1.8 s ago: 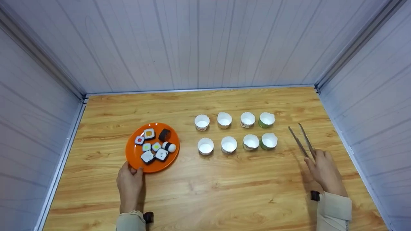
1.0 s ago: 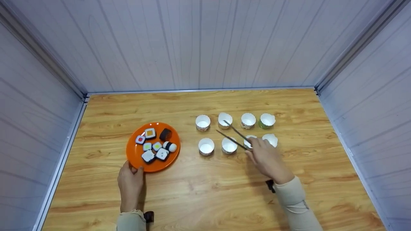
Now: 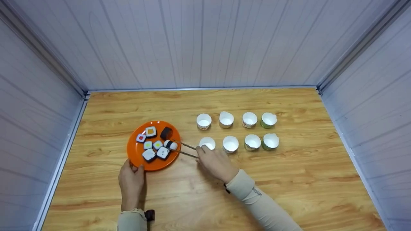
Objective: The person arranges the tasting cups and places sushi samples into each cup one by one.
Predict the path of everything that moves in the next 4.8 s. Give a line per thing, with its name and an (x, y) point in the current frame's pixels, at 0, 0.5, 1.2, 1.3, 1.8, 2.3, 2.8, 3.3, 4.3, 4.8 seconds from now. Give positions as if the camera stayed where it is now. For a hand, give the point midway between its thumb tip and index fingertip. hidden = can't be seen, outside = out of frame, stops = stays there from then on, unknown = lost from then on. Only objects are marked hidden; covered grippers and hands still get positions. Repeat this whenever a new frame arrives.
metal tongs: (186, 150) (184, 150) (185, 148) (186, 147) (203, 132) (217, 127) (216, 127) (216, 127) (183, 154) (178, 158)
white nigiri sushi with black band: (170, 145) (170, 144) (171, 141) (172, 140) (190, 123) (205, 119) stops
right hand: (195, 153) (194, 155) (195, 154) (196, 152) (212, 137) (223, 131) (223, 132) (222, 131) (193, 158) (188, 162)

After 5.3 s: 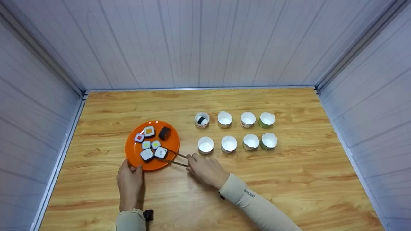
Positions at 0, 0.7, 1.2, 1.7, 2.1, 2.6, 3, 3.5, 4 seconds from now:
metal tongs: (176, 158) (197, 140) (229, 126) (236, 126) (236, 127) (235, 126) (216, 130) (180, 137) (175, 138)
square sushi roll with dotted center: (161, 153) (181, 131) (216, 115) (224, 116) (225, 118) stops
right hand: (186, 161) (205, 144) (235, 133) (241, 132) (241, 134) (239, 133) (222, 136) (190, 140) (185, 142)

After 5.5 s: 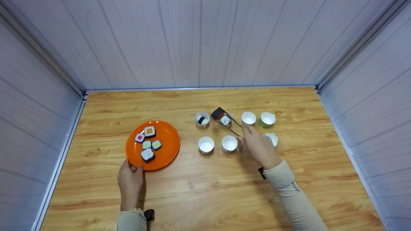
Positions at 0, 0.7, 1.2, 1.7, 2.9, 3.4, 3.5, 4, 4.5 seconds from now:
metal tongs: (231, 126) (261, 127) (260, 128) (259, 127) (166, 156) (161, 158) (161, 158) (166, 156) (198, 140)
dark seaweed sushi with red roe: (218, 114) (250, 116) (249, 117) stops
square sushi roll with white top: (148, 155) (148, 155) (148, 155) (148, 155) (148, 155) (148, 155) (148, 155) (151, 151) (182, 133)
right hand: (236, 129) (264, 134) (264, 134) (262, 134) (177, 158) (172, 161) (171, 161) (175, 158) (205, 145)

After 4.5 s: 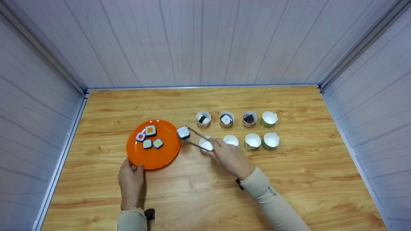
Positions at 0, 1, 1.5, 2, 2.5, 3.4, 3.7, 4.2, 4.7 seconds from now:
metal tongs: (198, 140) (280, 126) (279, 127) (276, 124) (226, 134) (170, 147) (169, 147) (172, 148) (192, 145)
square sushi roll with white top: (183, 133) (270, 115) (270, 117) stops
small sushi roll with yellow center: (157, 143) (157, 143) (157, 143) (157, 143) (157, 143) (157, 143) (158, 143) (160, 142) (177, 137)
right hand: (206, 145) (284, 134) (284, 136) (281, 133) (231, 137) (180, 151) (179, 151) (182, 151) (200, 149)

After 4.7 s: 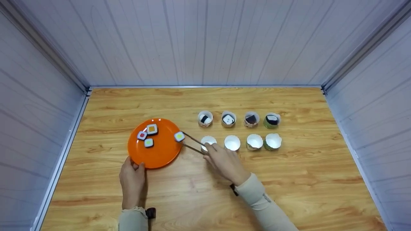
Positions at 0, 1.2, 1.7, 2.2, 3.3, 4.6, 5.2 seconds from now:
metal tongs: (193, 144) (220, 148) (188, 152) (167, 146) (171, 146) (246, 151) (228, 143)
small sushi roll with yellow center: (179, 137) (208, 144) stops
small sushi roll with green center: (149, 142) (149, 142) (149, 142) (149, 142) (157, 142) (232, 143) (231, 145)
right hand: (202, 149) (229, 156) (198, 157) (178, 152) (179, 150) (254, 157) (237, 149)

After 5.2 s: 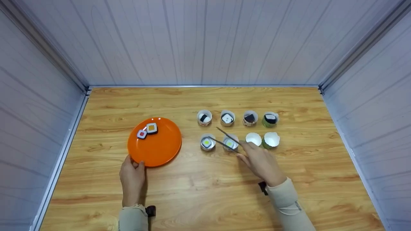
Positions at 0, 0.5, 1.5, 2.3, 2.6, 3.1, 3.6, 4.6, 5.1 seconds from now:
metal tongs: (227, 141) (182, 134) (162, 132) (201, 137) (236, 141) (270, 147) (268, 150) (203, 132) (162, 137)
square sushi roll with orange center: (152, 128) (152, 128) (151, 128) (186, 131) (221, 131) (256, 136) (254, 139) stops
right hand: (236, 147) (192, 137) (171, 135) (210, 142) (244, 147) (276, 155) (274, 158) (212, 137) (171, 140)

